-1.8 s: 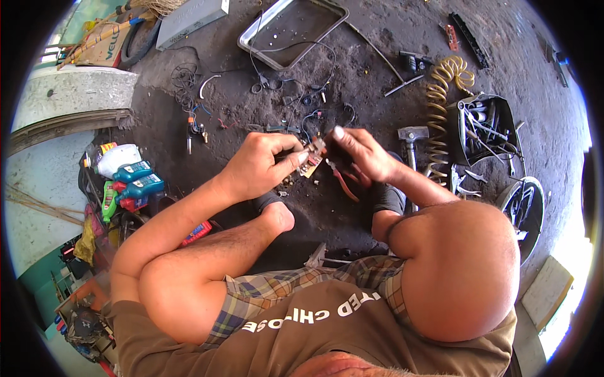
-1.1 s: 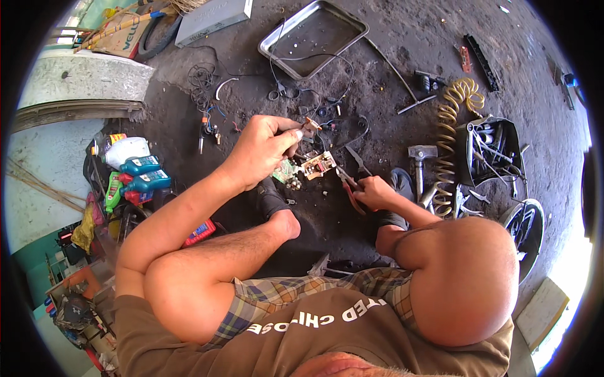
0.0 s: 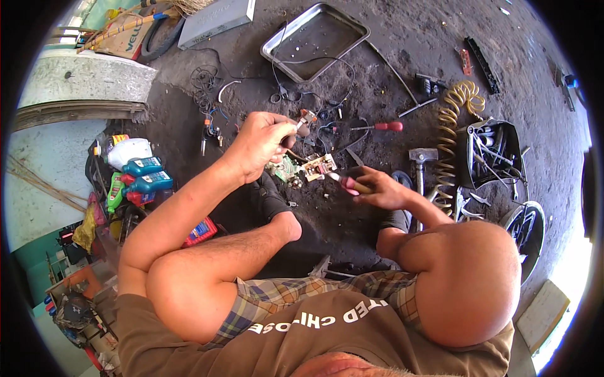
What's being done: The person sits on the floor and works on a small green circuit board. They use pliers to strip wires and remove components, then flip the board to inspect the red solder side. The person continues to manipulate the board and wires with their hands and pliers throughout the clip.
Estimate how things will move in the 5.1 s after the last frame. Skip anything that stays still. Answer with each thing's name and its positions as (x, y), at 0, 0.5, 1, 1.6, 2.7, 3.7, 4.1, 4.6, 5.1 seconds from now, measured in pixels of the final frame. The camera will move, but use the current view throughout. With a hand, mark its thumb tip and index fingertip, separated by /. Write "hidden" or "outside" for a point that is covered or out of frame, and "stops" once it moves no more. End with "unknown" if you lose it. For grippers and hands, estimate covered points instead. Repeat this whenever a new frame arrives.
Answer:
red and yellow handled cutting pliers: (350, 184) (342, 159) (341, 155) (341, 155) (343, 157) (339, 167) stops
small metal and copper component: (307, 119) (317, 126) (314, 127) (312, 131) (318, 128) (314, 138) (307, 141) (308, 142) (313, 143)
left hand: (297, 128)/(307, 134) (307, 131)/(313, 141) (309, 133)/(316, 146) (310, 137)/(315, 145) (317, 141)/(322, 143) (315, 145)/(326, 130) (310, 147)/(319, 134) stops
right hand: (356, 201)/(351, 187) (347, 178)/(339, 171) (345, 175)/(341, 164) (347, 176)/(349, 166) (345, 173)/(343, 170) (350, 176)/(330, 168) (345, 177)/(331, 174) (345, 175)/(331, 170) (347, 175)/(330, 169)

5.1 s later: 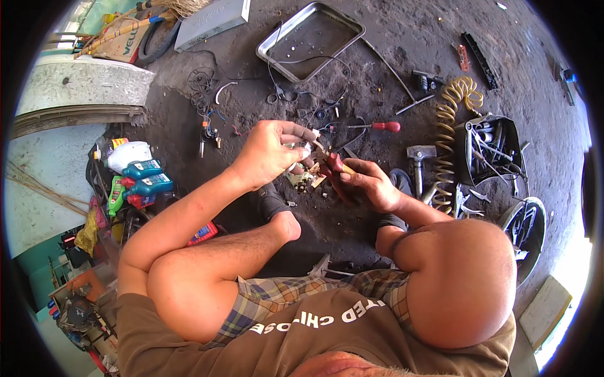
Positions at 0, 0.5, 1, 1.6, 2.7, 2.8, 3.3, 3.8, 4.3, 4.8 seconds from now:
red and yellow handled cutting pliers: (335, 164) (337, 165) (355, 154) (374, 137) stops
green circuit board: (298, 176) (298, 176) (298, 176) (310, 176) (332, 158) (332, 158) (336, 156) (340, 152) (342, 152) (328, 169)
small tan circuit board: (317, 175) (317, 175) (317, 175) (317, 175) (324, 177) (324, 177) (328, 176) (333, 174) (332, 176) (328, 165)
small metal and copper component: (309, 143) (311, 144) (306, 132) (322, 129) (270, 142) (274, 138) (287, 122) (301, 122) (296, 119) hidden
short white ribbon wire: hidden hidden hidden hidden (334, 131) (333, 133) (331, 130) (331, 124) (330, 124) (283, 167)
left hand: (308, 150)/(314, 139) (310, 153)/(318, 139) (305, 150)/(311, 124) (319, 153)/(325, 123) (266, 141)/(268, 135) (273, 138)/(276, 130) (284, 126)/(297, 113) (296, 126)/(301, 119) (293, 127)/(300, 113) (316, 149)/(325, 136)
right hand: (344, 175)/(327, 168) (343, 176)/(329, 173) (356, 170)/(362, 168) (321, 188)/(317, 164) (341, 174)/(345, 161) (341, 173)/(345, 160) (342, 173)/(346, 159) (345, 171)/(349, 157) (345, 170)/(350, 157) (343, 181)/(343, 170)

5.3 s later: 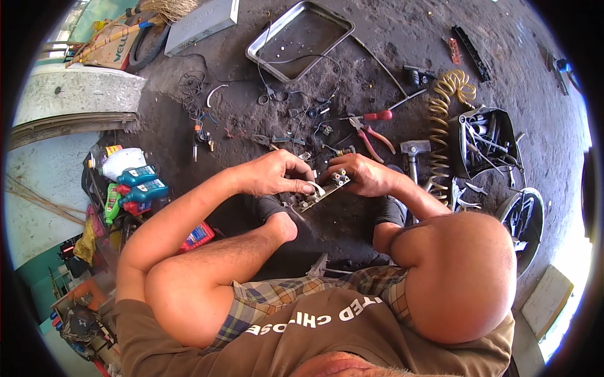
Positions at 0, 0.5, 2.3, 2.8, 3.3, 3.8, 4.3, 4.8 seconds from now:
red and yellow handled cutting pliers: (367, 134) (367, 134) (337, 160) (338, 160) (354, 144) (347, 150) (339, 155) (339, 154)
green circuit board: (321, 191) (319, 160) (315, 134) (315, 135) (302, 124) (300, 119) (308, 121) (309, 123)
short white ribbon wire: (315, 188) (305, 165) (279, 163) (280, 154) (266, 139) (286, 129) (303, 133) (304, 134)
left hand: (311, 191)/(308, 188) (301, 160)/(304, 163) (299, 123)/(303, 129) (298, 127)/(308, 132) (274, 119)/(286, 124) (283, 124)/(292, 127) (298, 137)/(302, 141) (300, 141)/(301, 142)
right hand: (339, 188)/(324, 181) (337, 150)/(328, 122) (336, 133)/(319, 145) (340, 128)/(316, 151) (351, 166)/(347, 150) (348, 175)/(349, 172) (341, 172)/(337, 167) (337, 170)/(332, 164)

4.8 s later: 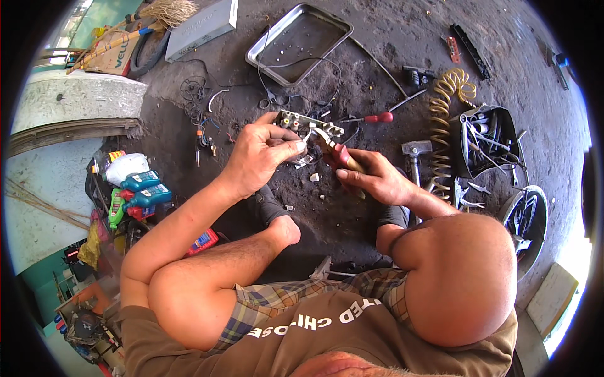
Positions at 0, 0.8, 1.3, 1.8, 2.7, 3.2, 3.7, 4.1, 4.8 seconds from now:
red and yellow handled cutting pliers: (340, 156) (335, 156) (336, 156) (334, 157) (357, 137) (358, 127) (370, 123) (378, 125) (375, 108)
green circuit board: (309, 126) (309, 126) (311, 127) (309, 127) (303, 131) (325, 150) (330, 140) (343, 135) (347, 129)
short white ribbon wire: (304, 138) (300, 140) (301, 140) (301, 139) (286, 137) (271, 133) hidden hidden hidden
curved white ribbon wire: (213, 97) (213, 97) (213, 97) (213, 97) (213, 97) (213, 97) (213, 97) (209, 100) (223, 120)
left hand: (300, 145)/(301, 146) (295, 145)/(299, 147) (295, 146)/(298, 150) (295, 146)/(297, 149) (285, 136)/(295, 139) (271, 129)/(276, 130) (196, 120)/(199, 114) (208, 118)/(212, 113) (227, 120)/(230, 116)
right hand: (338, 173)/(333, 167) (337, 167)/(328, 168) (337, 167)/(330, 169) (337, 168)/(335, 174) (347, 160)/(352, 150) (344, 149)/(345, 138) (357, 139)/(362, 135) (367, 137)/(371, 135) (364, 128)/(370, 117)

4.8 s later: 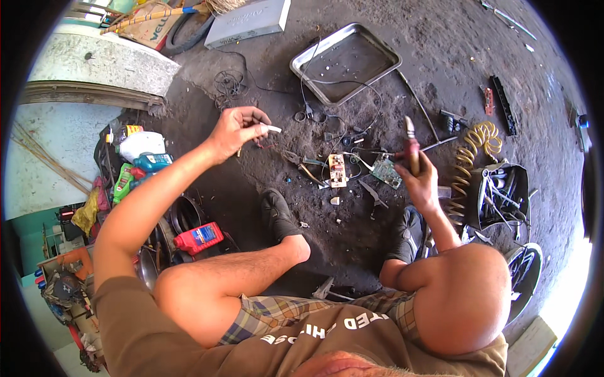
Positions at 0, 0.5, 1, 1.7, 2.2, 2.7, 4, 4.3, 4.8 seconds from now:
red and yellow handled cutting pliers: (412, 149) (377, 155) (366, 158) (360, 184) (362, 182) (363, 180) (371, 172) (373, 168) (413, 160)
curved white ribbon wire: (265, 128) (357, 169) (349, 169) (332, 155) (333, 165) (333, 166) (332, 163) (316, 170) hidden
left hand: (267, 127)/(270, 123) (322, 185)/(324, 178) (319, 163)/(324, 156) (325, 160)/(328, 154) (329, 168)/(331, 161) (329, 166)/(330, 161) (326, 165)/(328, 155) (312, 171)/(311, 165) (253, 139)/(252, 131)
right hand: (398, 167)/(405, 156) (360, 171)/(354, 156) (357, 167)/(351, 152) (358, 201)/(353, 179) (358, 197)/(355, 179) (359, 194)/(356, 172) (364, 184)/(366, 169) (371, 178)/(374, 173) (408, 167)/(417, 159)

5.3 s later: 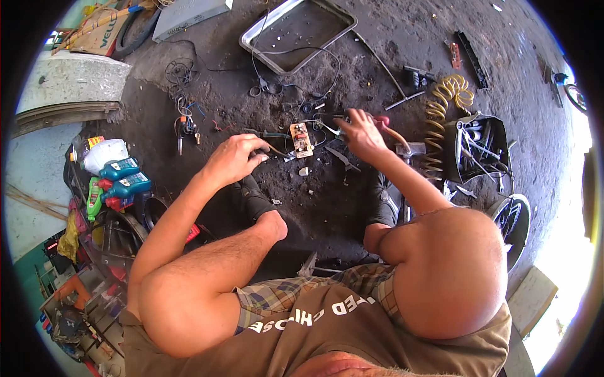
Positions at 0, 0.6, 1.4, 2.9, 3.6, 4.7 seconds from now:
green circuit board: (346, 133) (334, 175) (329, 141) (331, 114) stops
left hand: (264, 158)/(265, 150) (300, 151)/(305, 121) (293, 141)/(293, 150) (287, 136)/(284, 140) (290, 141)/(282, 144) (284, 133)/(281, 143)
right hand: (349, 134)/(343, 123) (315, 158)/(310, 141) (337, 123)/(334, 116) (360, 105)/(337, 92) (354, 106)/(332, 92) (359, 102)/(334, 92)

